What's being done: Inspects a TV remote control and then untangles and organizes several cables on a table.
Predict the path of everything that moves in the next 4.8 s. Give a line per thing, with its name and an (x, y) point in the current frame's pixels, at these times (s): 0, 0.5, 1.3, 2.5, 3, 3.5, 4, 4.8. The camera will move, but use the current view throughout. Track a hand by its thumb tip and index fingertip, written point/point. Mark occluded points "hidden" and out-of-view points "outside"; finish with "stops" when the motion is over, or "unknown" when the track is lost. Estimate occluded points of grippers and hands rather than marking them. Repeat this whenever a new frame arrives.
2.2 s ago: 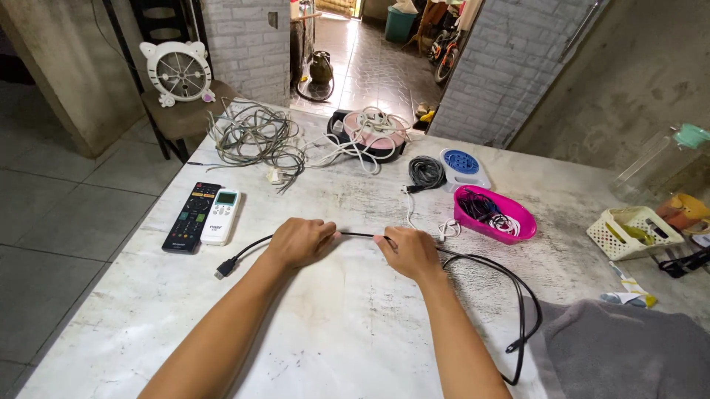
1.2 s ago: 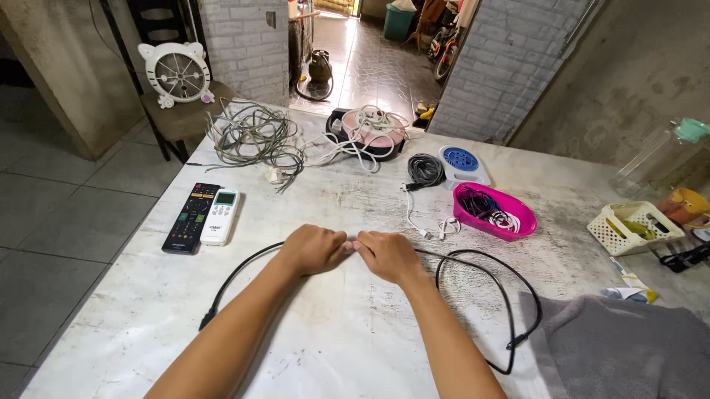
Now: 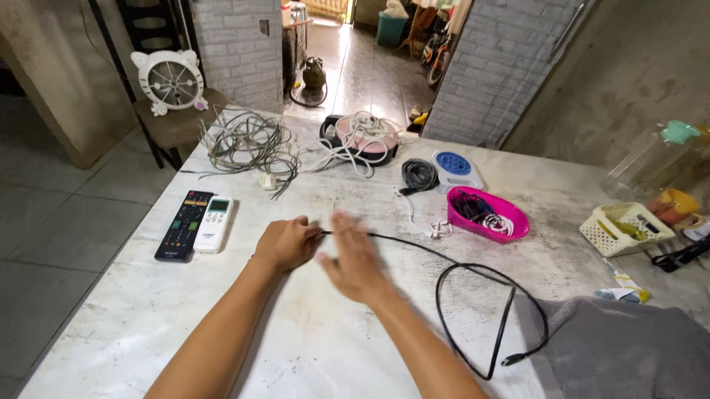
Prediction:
thick black HDMI cable: (442, 256) (442, 251) (445, 245) (446, 246) (443, 245) (444, 250) (430, 261) (368, 233)
left hand: (321, 236)/(315, 233) (310, 230)/(304, 230) (308, 228)/(317, 222) (310, 249)/(316, 237) (306, 241)/(310, 235) (293, 236)/(299, 230) (277, 242)/(280, 228) (293, 229)/(289, 232)
right hand: (325, 251)/(347, 213) (373, 231)/(392, 211) (346, 236)/(365, 211) (350, 240)/(367, 216) (359, 234)/(380, 216) (346, 246)/(360, 222) (382, 242)/(384, 232) (370, 237)/(378, 242)

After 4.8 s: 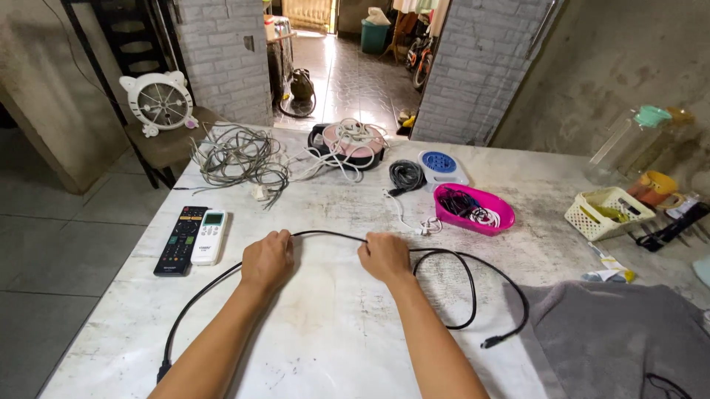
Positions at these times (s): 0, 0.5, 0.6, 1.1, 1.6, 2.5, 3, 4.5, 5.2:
thick black HDMI cable: (361, 239) (327, 245) (322, 238) (301, 232) (310, 232) (324, 218) (334, 221) (333, 219) (328, 220)
left hand: (288, 240)/(285, 244) (313, 251)/(303, 252) (305, 246)/(297, 246) (268, 241)/(269, 242) (258, 243)/(258, 240) (307, 247)/(300, 220) (313, 242)/(311, 235) (313, 250)/(318, 242) (311, 249)/(311, 245)
right hand: (363, 244)/(371, 248) (343, 255)/(339, 244) (340, 253)/(335, 242) (327, 246)/(321, 229) (392, 248)/(395, 229) (367, 253)/(375, 262) (364, 251)/(375, 264) (336, 258)/(339, 233) (349, 250)/(353, 224)

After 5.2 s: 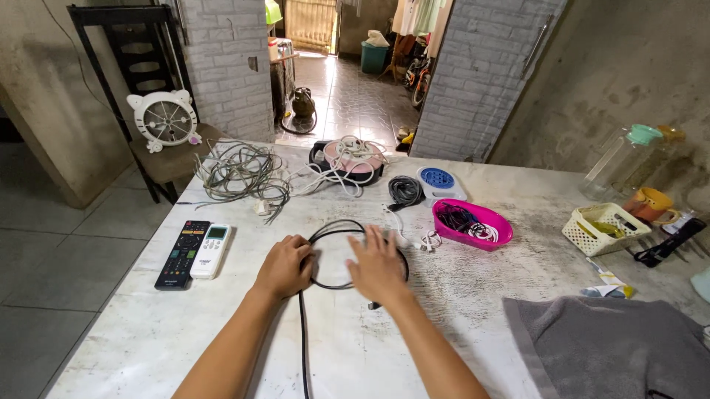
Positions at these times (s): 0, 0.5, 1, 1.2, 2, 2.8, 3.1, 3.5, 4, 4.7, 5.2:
thick black HDMI cable: (327, 231) (329, 232) (336, 235) (338, 243) (341, 230) (333, 254) (333, 251) (333, 263) (326, 281) (313, 293) (349, 265)
left hand: (310, 260)/(311, 256) (312, 258)/(310, 255) (333, 255)/(328, 223) (327, 247)/(318, 246) (334, 255)/(336, 229) (332, 260)/(327, 254) (331, 256)/(325, 249) (332, 270)/(326, 260) (319, 267)/(319, 266) (318, 262)/(319, 262) (338, 277)/(330, 250)
right hand: (349, 261)/(352, 235) (372, 258)/(379, 237) (363, 243)/(349, 229) (353, 248)/(354, 240) (354, 252)/(360, 252) (412, 234)/(424, 233) (433, 226)/(434, 217) (415, 237)/(404, 236) (397, 279)/(387, 267) (304, 361)/(336, 306) (386, 269)/(385, 261)

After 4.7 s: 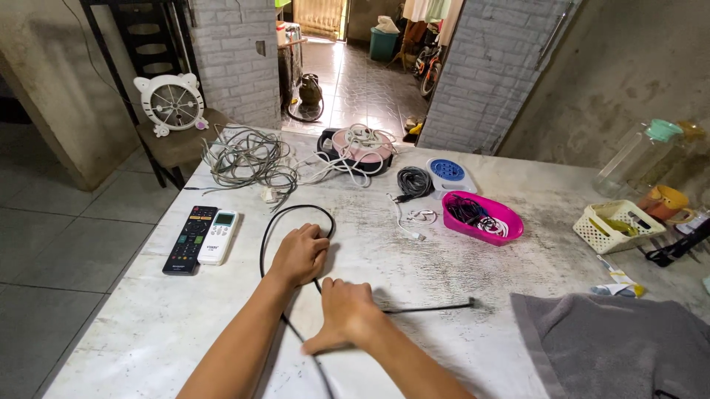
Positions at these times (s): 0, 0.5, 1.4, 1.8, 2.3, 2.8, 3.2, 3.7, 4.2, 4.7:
thick black HDMI cable: (317, 283) (353, 255) (349, 227) (345, 235) (350, 240) (345, 255) (349, 256) (345, 249) (343, 245) (339, 238)
left hand: (323, 252)/(324, 252) (343, 267)/(335, 240) (342, 214)/(343, 220) (346, 221)/(343, 222) (369, 283)/(351, 241) (352, 270)/(353, 260) (353, 270)/(346, 258) (352, 271)/(346, 231) (344, 259)/(332, 239) (341, 250)/(331, 222)
right hand: (308, 349)/(340, 295) (391, 260)/(389, 252) (405, 205)/(399, 213) (386, 211)/(381, 222) (383, 226)/(389, 230) (386, 252)/(376, 234) (361, 271)/(357, 251) (360, 257)/(353, 242) (381, 233)/(386, 228) (395, 256)/(407, 265)

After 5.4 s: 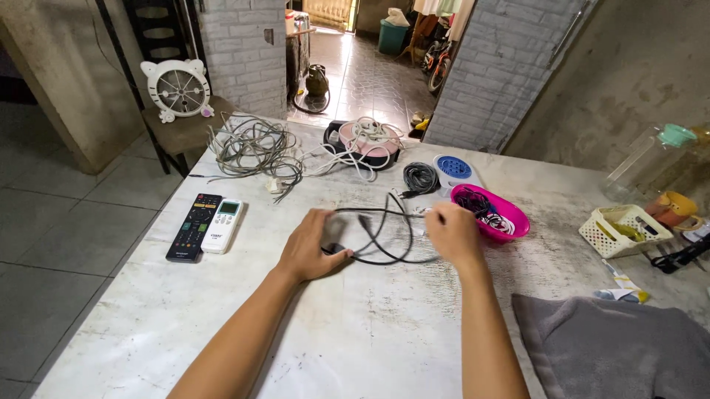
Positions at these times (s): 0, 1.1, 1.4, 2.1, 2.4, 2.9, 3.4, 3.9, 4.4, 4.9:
thick black HDMI cable: (375, 233) (367, 252) (367, 252) (369, 227) (375, 229) (366, 220) (360, 225) (350, 219) (348, 220) (367, 241)
left hand: (351, 251)/(332, 214) (335, 234)/(328, 236) (325, 228)/(319, 236) (345, 240)/(334, 254) (335, 230)/(325, 246) (341, 236)/(344, 235) (331, 231)/(334, 224) (334, 223)/(334, 218) (329, 222)/(326, 229) (347, 235)/(341, 244)
right hand: (430, 211)/(433, 219) (401, 238)/(406, 195) (394, 250)/(404, 256) (447, 189)/(434, 179) (456, 208)/(463, 209) (421, 205)/(421, 217) (432, 205)/(432, 214) (385, 233)/(376, 237) (364, 237)/(373, 249) (362, 236)/(351, 214)

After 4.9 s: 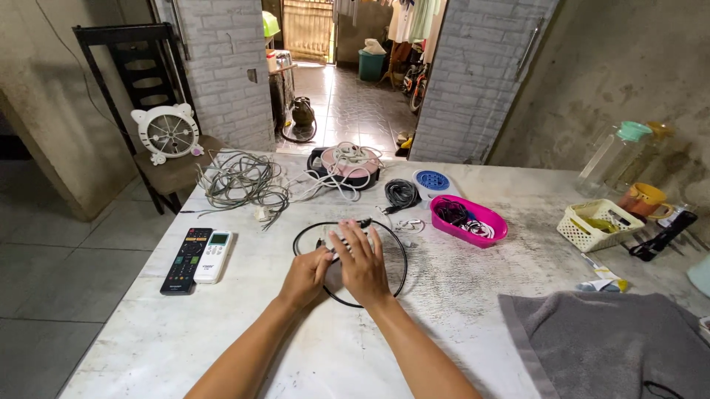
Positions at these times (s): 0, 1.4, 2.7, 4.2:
thick black HDMI cable: (349, 257) (347, 251) (349, 234) (355, 233)
left hand: (330, 254)/(325, 263) (323, 202)/(317, 202) (304, 180)/(309, 208) (331, 206)/(334, 208)
right hand: (343, 252)/(330, 232) (379, 199)/(377, 193) (411, 198)/(408, 201) (342, 213)/(338, 230)

